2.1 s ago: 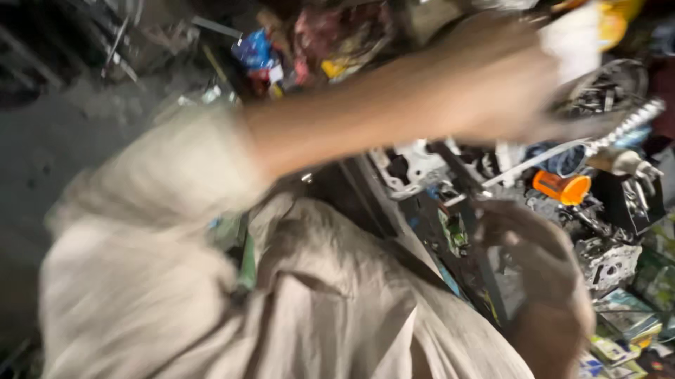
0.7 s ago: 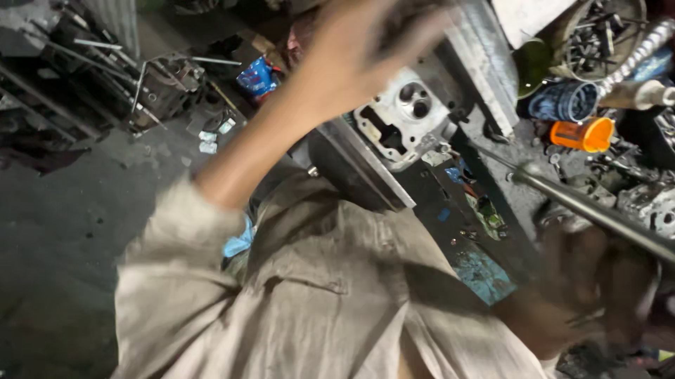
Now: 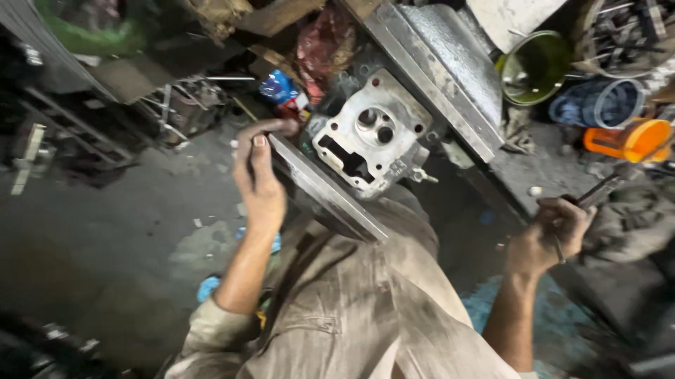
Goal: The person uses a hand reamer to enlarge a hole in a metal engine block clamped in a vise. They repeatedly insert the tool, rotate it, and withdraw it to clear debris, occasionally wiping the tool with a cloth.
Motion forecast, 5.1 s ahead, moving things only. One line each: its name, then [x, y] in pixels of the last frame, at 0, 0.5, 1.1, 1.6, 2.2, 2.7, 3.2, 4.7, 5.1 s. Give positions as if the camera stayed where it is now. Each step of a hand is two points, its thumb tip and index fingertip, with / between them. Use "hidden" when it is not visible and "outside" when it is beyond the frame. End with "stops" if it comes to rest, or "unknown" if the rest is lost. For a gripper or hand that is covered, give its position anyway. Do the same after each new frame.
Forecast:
steel T-handle hand reamer: [603, 187] [546, 212] [538, 197] [575, 240] [653, 187] outside hidden hidden hidden
large grey cloth rag: [633, 221] [633, 221] [633, 221] [633, 221] [633, 221] [633, 221] [657, 230] [405, 267] [407, 262]
left hand: [261, 141]/[277, 133] [229, 152]/[259, 146] [250, 159]/[236, 127] [549, 258]/[552, 223] [643, 258]/outside [542, 231]/[555, 215] [579, 254]/[591, 235] [414, 265]/[425, 241] [397, 276]/[415, 230]
right hand: [551, 213]/[549, 206] [519, 202]/[529, 208] [511, 199]/[527, 200] [581, 234]/[588, 222] outside/[666, 164] outside [602, 237]/[609, 237] [412, 145]/[375, 69] [478, 137]/[485, 46]

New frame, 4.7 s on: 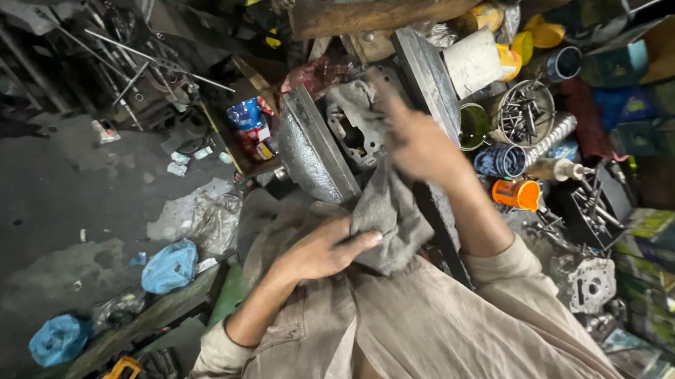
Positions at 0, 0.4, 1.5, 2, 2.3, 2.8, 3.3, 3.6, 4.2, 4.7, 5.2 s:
large grey cloth rag: [388, 205] [409, 192] [386, 185] [358, 193] [352, 206] [409, 256] [501, 254] [518, 266] stops
steel vise handle bar: hidden hidden hidden hidden hidden hidden hidden hidden hidden [269, 158] [278, 170]
left hand: [376, 239]/[383, 229] [366, 238]/[381, 209] [320, 243]/[324, 207] [295, 247]/[315, 225] [297, 245]/[312, 228] [410, 297]/[412, 267] [303, 202]/[295, 182] [297, 170]/[296, 149] [324, 161]/[324, 146] [305, 161]/[294, 156] [323, 206]/[311, 200]
right hand: [391, 141]/[381, 75] [440, 140]/[448, 88] [445, 135]/[446, 77] [403, 146]/[416, 102] [398, 187]/[386, 147] [416, 280]/[417, 239] [490, 241]/[501, 227] [400, 181]/[396, 152] [369, 135]/[379, 121] [370, 131]/[394, 117] [389, 135]/[383, 108]

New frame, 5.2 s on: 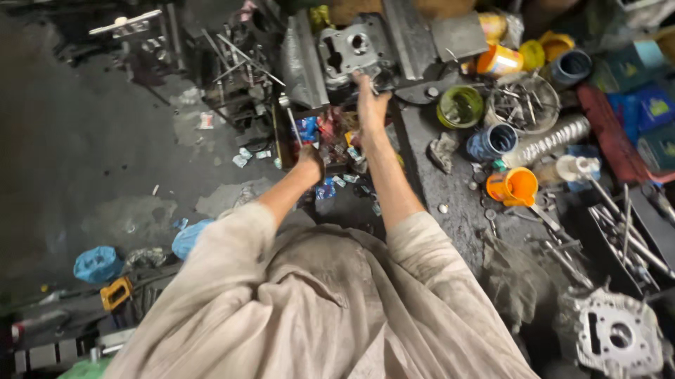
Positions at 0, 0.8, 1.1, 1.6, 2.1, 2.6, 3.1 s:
steel vise handle bar: [295, 128] [270, 58] [278, 71] [289, 121] [294, 129] [300, 138] [302, 136]
left hand: [325, 174]/[317, 168] outside [294, 21]/[279, 13] [296, 94]/[310, 105] [291, 102]/[299, 118] [339, 178]/[337, 175] [340, 170]/[334, 181]
right hand: [358, 57]/[373, 63] [365, 86]/[381, 94] [369, 97]/[386, 100] [373, 112]/[388, 117] [369, 107]/[382, 115] [369, 104]/[380, 114] [364, 120]/[377, 118]

